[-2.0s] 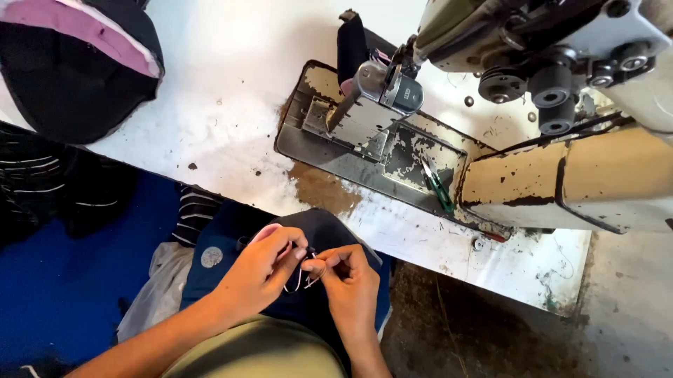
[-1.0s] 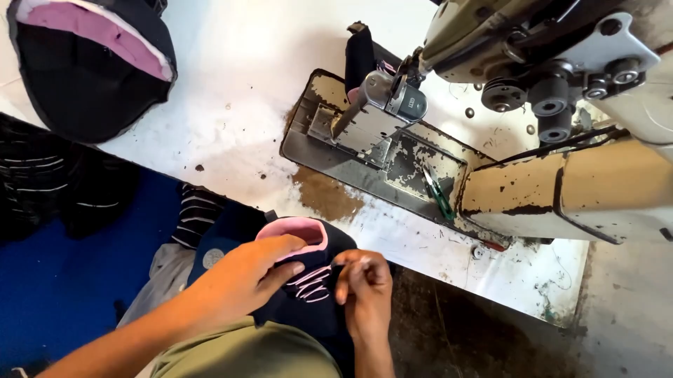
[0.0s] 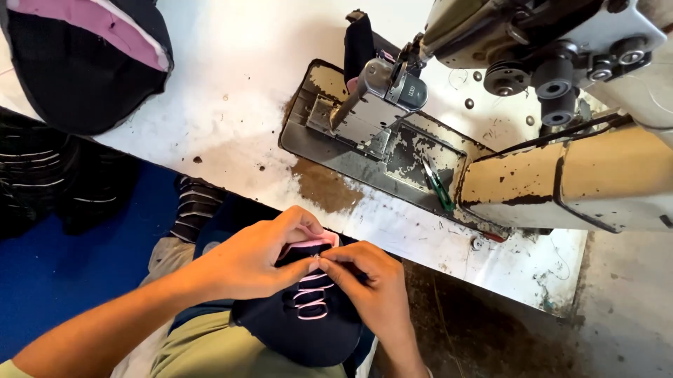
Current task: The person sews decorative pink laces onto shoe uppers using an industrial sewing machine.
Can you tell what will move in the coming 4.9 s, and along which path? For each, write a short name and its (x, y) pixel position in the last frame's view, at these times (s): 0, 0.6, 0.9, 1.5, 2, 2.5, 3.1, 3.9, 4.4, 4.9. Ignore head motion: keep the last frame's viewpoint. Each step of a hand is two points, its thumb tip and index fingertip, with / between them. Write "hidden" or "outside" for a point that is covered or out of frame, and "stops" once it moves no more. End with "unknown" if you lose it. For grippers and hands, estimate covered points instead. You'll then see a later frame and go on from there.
navy shoe upper with pink laces: (307, 297) (313, 310) (317, 305) (391, 180) (397, 148) (399, 143) (402, 150) (401, 131) (401, 127) (400, 139)
left hand: (313, 263)/(313, 233) (315, 279)/(321, 248) (309, 276)/(330, 240) (390, 121)/(387, 84) (401, 80)/(400, 72) (399, 71)/(403, 65) (401, 75)/(402, 71) (401, 73)/(399, 68) (401, 67)/(401, 63) (395, 72)/(394, 68)
right hand: (325, 266)/(327, 255) (333, 280)/(328, 260) (336, 272)/(338, 266) (415, 130)/(443, 130) (428, 84)/(439, 61) (426, 88)/(435, 75) (430, 88)/(440, 68) (451, 102)/(437, 76) (454, 93)/(434, 77) (626, 200)/outside

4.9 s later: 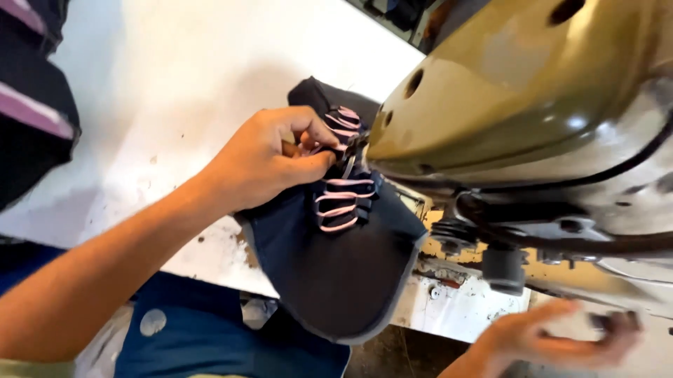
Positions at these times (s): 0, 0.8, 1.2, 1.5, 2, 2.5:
navy shoe upper with pink laces: (334, 242) (335, 239) (335, 239) (333, 236) (308, 224) (242, 208)
navy shoe upper with pink laces: (336, 109) (336, 109) (336, 109) (336, 109) (324, 104) hidden
green thread snips: hidden hidden hidden hidden (395, 235) (420, 368)
left hand: (330, 161)/(330, 153) (329, 157)/(325, 150) (330, 162)/(329, 153) (327, 160)/(325, 153) (328, 134)/(319, 75) (282, 137)/(288, 118)
right hand: (577, 301)/(633, 323) (597, 295)/(644, 309) (578, 306)/(618, 317) (530, 297)/(564, 312) (382, 247)/(405, 225) outside/(394, 356)

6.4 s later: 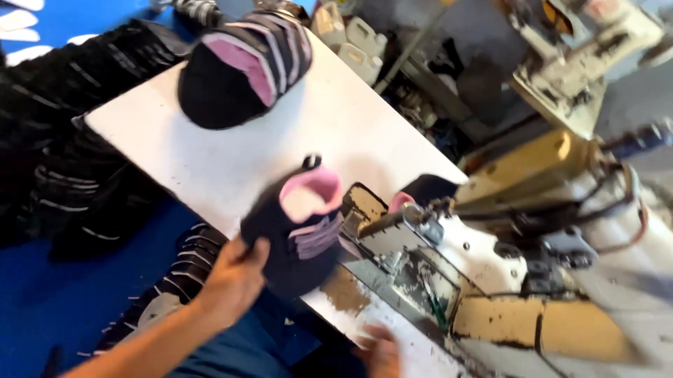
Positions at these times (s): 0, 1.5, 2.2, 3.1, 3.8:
navy shoe upper with pink laces: (299, 233) (289, 258) (276, 206) (288, 254) (315, 283)
left hand: (268, 240)/(277, 219) (257, 296)/(261, 221) (259, 247)/(243, 187) (260, 295)/(266, 229) (279, 312)/(300, 250)

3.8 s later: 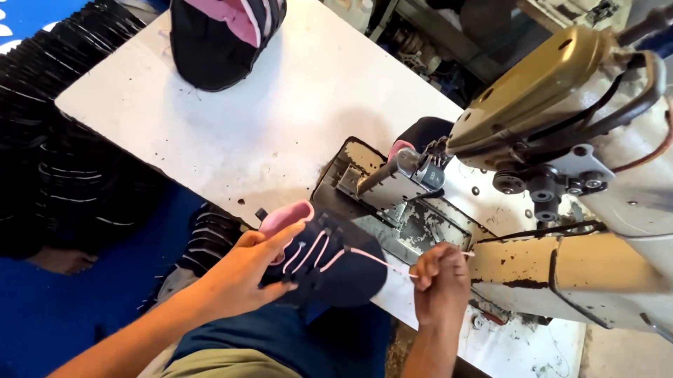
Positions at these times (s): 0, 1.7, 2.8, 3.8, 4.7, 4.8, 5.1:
navy shoe upper with pink laces: (321, 257) (301, 311) (318, 272) (321, 270) (314, 292) stops
left hand: (288, 290)/(301, 226) (268, 351)/(297, 295) (289, 309)/(309, 279) (312, 313)/(310, 281) (298, 309)/(311, 274) (296, 313)/(308, 283) (296, 318)/(308, 287)

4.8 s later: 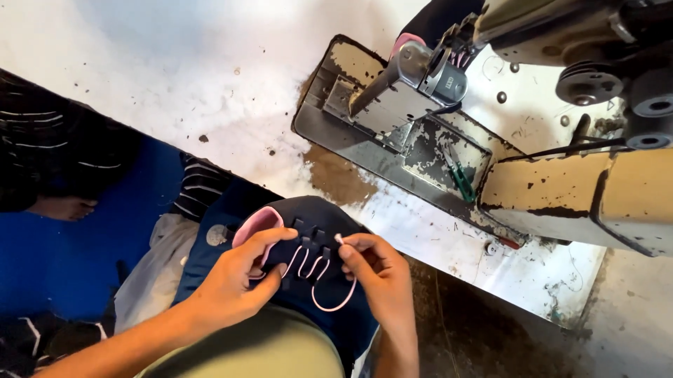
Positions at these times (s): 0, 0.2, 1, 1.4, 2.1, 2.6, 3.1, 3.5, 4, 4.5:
navy shoe upper with pink laces: (303, 250) (305, 249) (301, 246) (300, 247) (304, 249) (329, 268) (320, 231) (321, 233) (323, 231) (315, 237)
left hand: (283, 272)/(294, 236) (284, 275)/(295, 240) (282, 273)/(299, 243) (282, 274)/(300, 242) (285, 264)/(282, 211) (298, 310)/(315, 264) (297, 283)/(304, 229) (302, 285)/(307, 233) (302, 285)/(308, 233) (289, 271)/(297, 224)
right hand: (348, 250)/(346, 242) (336, 250)/(338, 245) (332, 247)/(337, 239) (331, 244)/(336, 233) (452, 209)/(447, 210) (514, 223)/(532, 224) (331, 281)/(334, 273) (314, 285)/(317, 273) (314, 284)/(317, 273) (296, 281)/(305, 273)

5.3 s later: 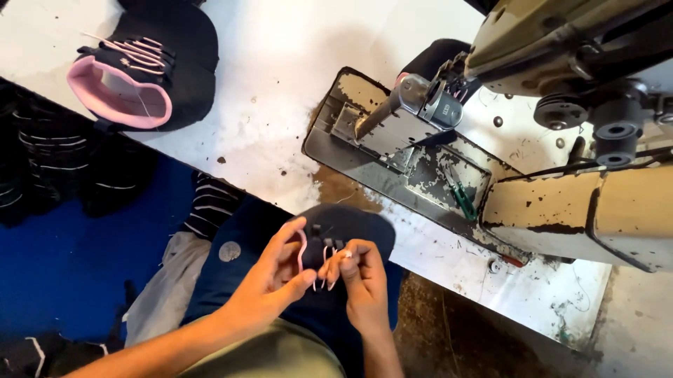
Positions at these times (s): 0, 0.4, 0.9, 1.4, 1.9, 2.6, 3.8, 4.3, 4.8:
navy shoe upper with pink laces: (334, 248) (326, 254) (323, 268) (320, 270) (317, 271) (327, 268) (323, 307) (329, 311) (343, 299)
left hand: (310, 275)/(305, 224) (308, 261)/(314, 221) (307, 281)/(328, 248) (319, 271)/(323, 252) (316, 267)/(320, 259) (316, 278)/(315, 246) (327, 277)/(339, 248) (330, 287)/(336, 259) (340, 279)/(343, 249)
right hand: (349, 258)/(345, 252) (372, 251)/(368, 246) (352, 259)/(349, 257) (338, 265)/(338, 259) (334, 268)/(352, 264) (374, 254)/(370, 247) (343, 291)/(344, 277) (358, 285)/(367, 242) (362, 275)/(367, 265)

